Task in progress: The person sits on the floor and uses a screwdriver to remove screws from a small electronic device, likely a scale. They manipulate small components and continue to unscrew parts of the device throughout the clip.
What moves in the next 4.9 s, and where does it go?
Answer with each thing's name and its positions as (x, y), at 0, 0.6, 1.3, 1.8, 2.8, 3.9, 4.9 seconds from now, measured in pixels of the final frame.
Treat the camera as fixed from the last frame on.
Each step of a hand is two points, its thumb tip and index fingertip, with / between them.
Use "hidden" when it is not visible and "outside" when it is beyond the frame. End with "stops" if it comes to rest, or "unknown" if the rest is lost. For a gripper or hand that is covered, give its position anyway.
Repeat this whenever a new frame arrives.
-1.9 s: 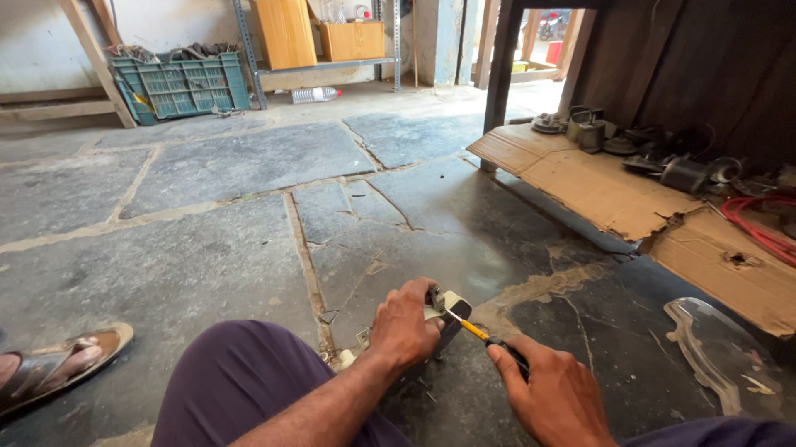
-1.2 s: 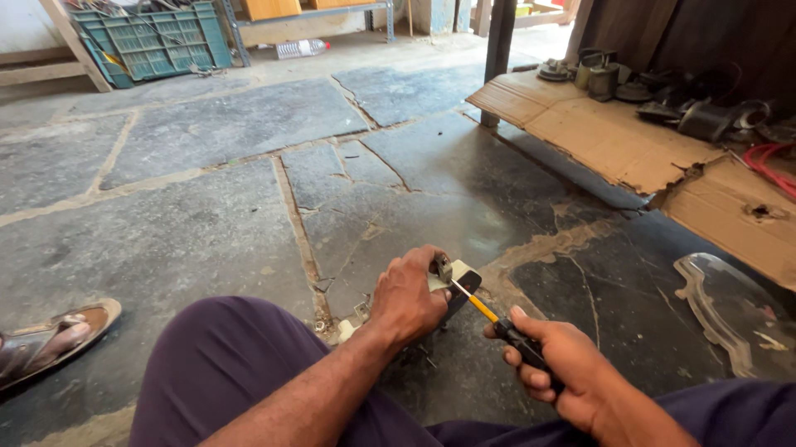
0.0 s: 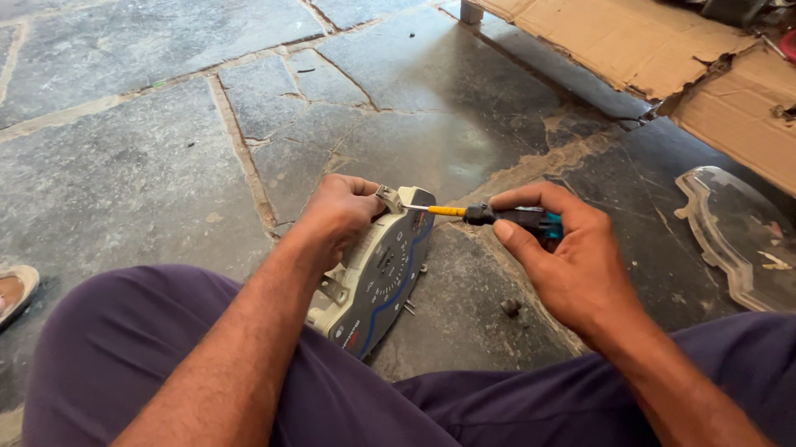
left hand: (384, 201)/(392, 201) (370, 201)/(384, 211) (381, 182)/(385, 208) (382, 204)/(393, 203) (380, 191)/(393, 201) (371, 197)/(383, 192) (377, 193)/(392, 202)
right hand: (499, 222)/(498, 207) (509, 203)/(493, 216) (509, 209)/(502, 213) (514, 204)/(504, 214) (509, 207)/(509, 194) (508, 215)/(506, 193) (517, 208)/(501, 209)

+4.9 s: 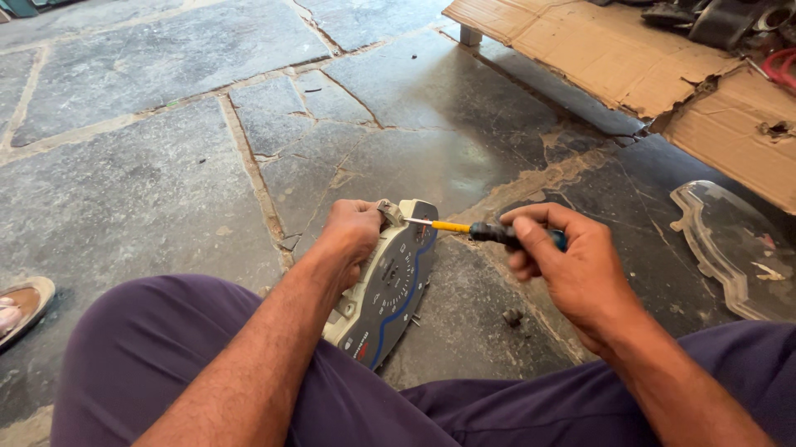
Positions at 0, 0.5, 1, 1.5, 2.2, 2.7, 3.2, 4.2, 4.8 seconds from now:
screwdriver with yellow shaft and black-teal handle: (483, 232) (479, 228) (479, 226) (483, 228) (482, 226) (484, 228) (485, 230) (478, 314) (457, 306)
left hand: (384, 207)/(399, 216) (382, 212)/(399, 214) (381, 211)/(400, 214) (385, 208)/(396, 214) (383, 210)/(397, 217) (379, 195)/(392, 222) (364, 195)/(375, 215) (378, 197)/(398, 210) (386, 194)/(398, 208)
right hand: (520, 222)/(504, 223) (501, 235)/(501, 222) (505, 228)/(507, 222) (508, 233)/(504, 225) (511, 227)/(500, 217) (512, 221)/(508, 216) (507, 227)/(504, 221) (471, 256)/(491, 226) (427, 219)/(432, 217)

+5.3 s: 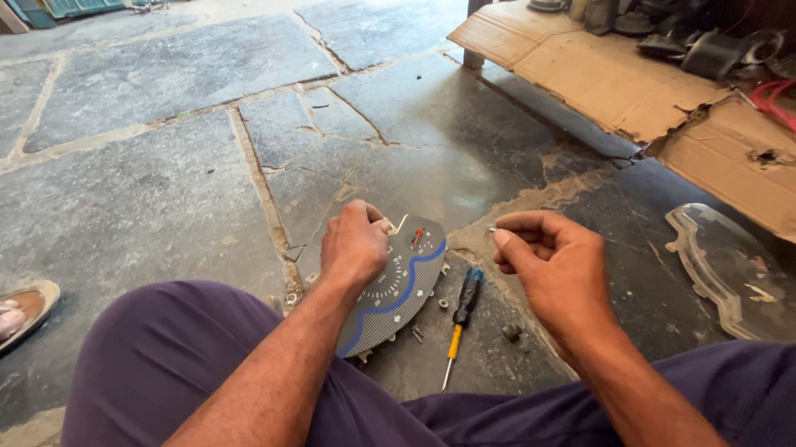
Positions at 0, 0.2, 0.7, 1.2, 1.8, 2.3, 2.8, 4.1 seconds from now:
speedometer cluster with grey and blue dial: (386, 283) (386, 287) (384, 318) stops
small silver screw: (493, 230) (513, 222) (488, 231) (473, 238) stops
left hand: (387, 223)/(379, 222) (393, 214)/(378, 212) (444, 235)/(459, 225) (453, 238)/(467, 235) stops
right hand: (500, 235)/(498, 225) (518, 227)/(517, 220) (499, 235)/(496, 222) (482, 243)/(483, 228) (485, 244)/(485, 230) (486, 243)/(486, 231) (485, 239)/(484, 239) (481, 234)/(486, 270)

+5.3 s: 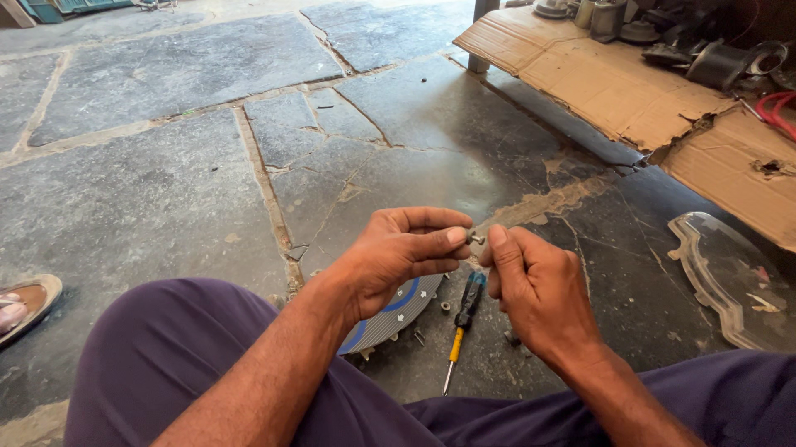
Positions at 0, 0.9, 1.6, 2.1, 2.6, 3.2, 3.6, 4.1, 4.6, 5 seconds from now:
screwdriver with yellow shaft and black-teal handle: (460, 328) (460, 328) (460, 328) (460, 328) (460, 328) (460, 328) (458, 308) (510, 256) (509, 228) (494, 228)
small silver screw: (479, 240) (453, 222) hidden hidden (466, 264) (435, 244) (431, 239) (425, 234) (419, 229) (415, 229)
small round metal nut: (470, 236) (447, 220) (462, 235) (462, 250) (461, 264) (430, 244) (426, 239) (421, 234) (416, 228) (411, 229)
left hand: (458, 233)/(466, 225) (437, 211)/(448, 219) (450, 231)/(459, 237) (451, 244)/(454, 247) (451, 253)/(455, 255) (425, 234)/(434, 234) (417, 231)/(419, 221) (397, 215)/(405, 218) (406, 223)/(416, 221) (402, 219)/(417, 224)
right hand: (494, 235)/(487, 267) (502, 232)/(497, 229) (466, 247)/(477, 260) (462, 265)/(479, 263) (474, 255)/(476, 287) (523, 233)/(508, 239) (434, 345)/(454, 316) (493, 251)/(491, 239) (519, 224)/(577, 183) (505, 226)/(545, 204)

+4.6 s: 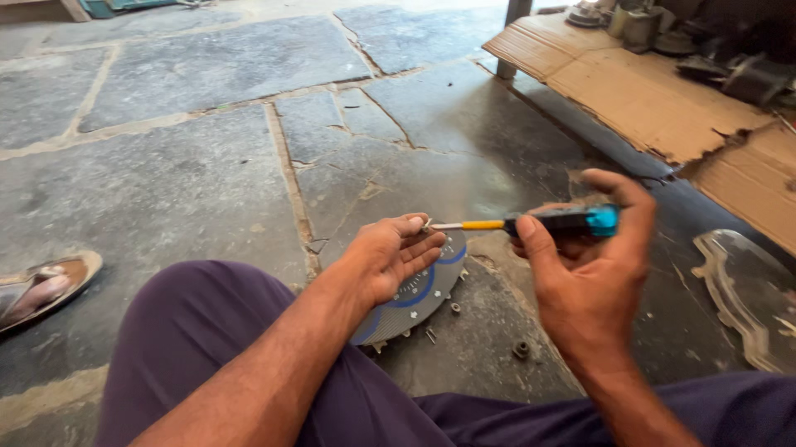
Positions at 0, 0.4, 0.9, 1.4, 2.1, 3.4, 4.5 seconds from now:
screwdriver with yellow shaft and black-teal handle: (516, 225) (502, 225) (492, 226) (480, 228) (500, 220) (475, 263) (478, 262)
small silver screw: (429, 226) (425, 226) (419, 221) (415, 221) (417, 210) (419, 206) (427, 205)
small round metal nut: (425, 225) (421, 226) (415, 221) (411, 221) (414, 209) (417, 202) (426, 201)
left hand: (416, 220)/(426, 218) (412, 216)/(427, 220) (408, 213)/(419, 218) (405, 212)/(411, 216) (405, 202)/(414, 200) (409, 193)/(421, 186) (415, 194)/(424, 192)
right hand: (525, 219)/(582, 180) (511, 222)/(552, 201) (523, 224)/(533, 206) (502, 247)/(509, 227) (521, 213)/(540, 212) (471, 265)/(478, 277) (478, 261)/(475, 285)

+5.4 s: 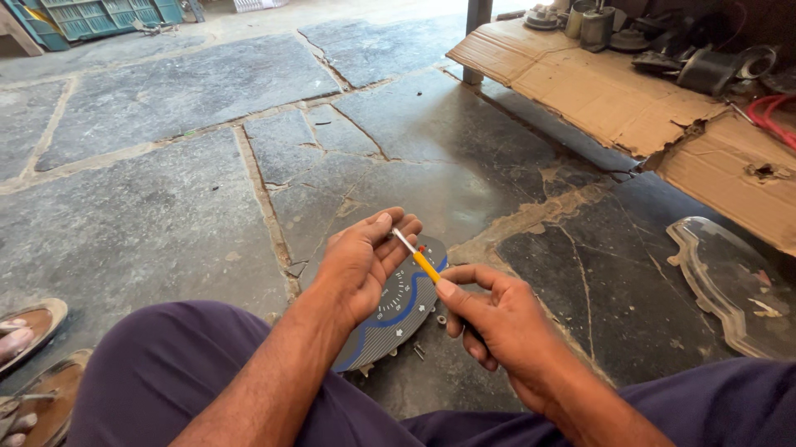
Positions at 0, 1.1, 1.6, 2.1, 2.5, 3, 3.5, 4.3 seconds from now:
left hand: (383, 216)/(398, 214) (393, 211)/(406, 207) (390, 209)/(403, 204) (390, 209)/(403, 204) (388, 212)/(399, 210) (387, 213)/(400, 211) (380, 226)/(393, 224) (347, 193)/(360, 197)
right hand: (439, 281)/(437, 284) (455, 276)/(435, 295) (469, 268)/(445, 294) (461, 273)/(442, 301) (443, 286)/(455, 285) (438, 299)/(457, 287) (424, 308)/(438, 303) (441, 284)/(426, 288)

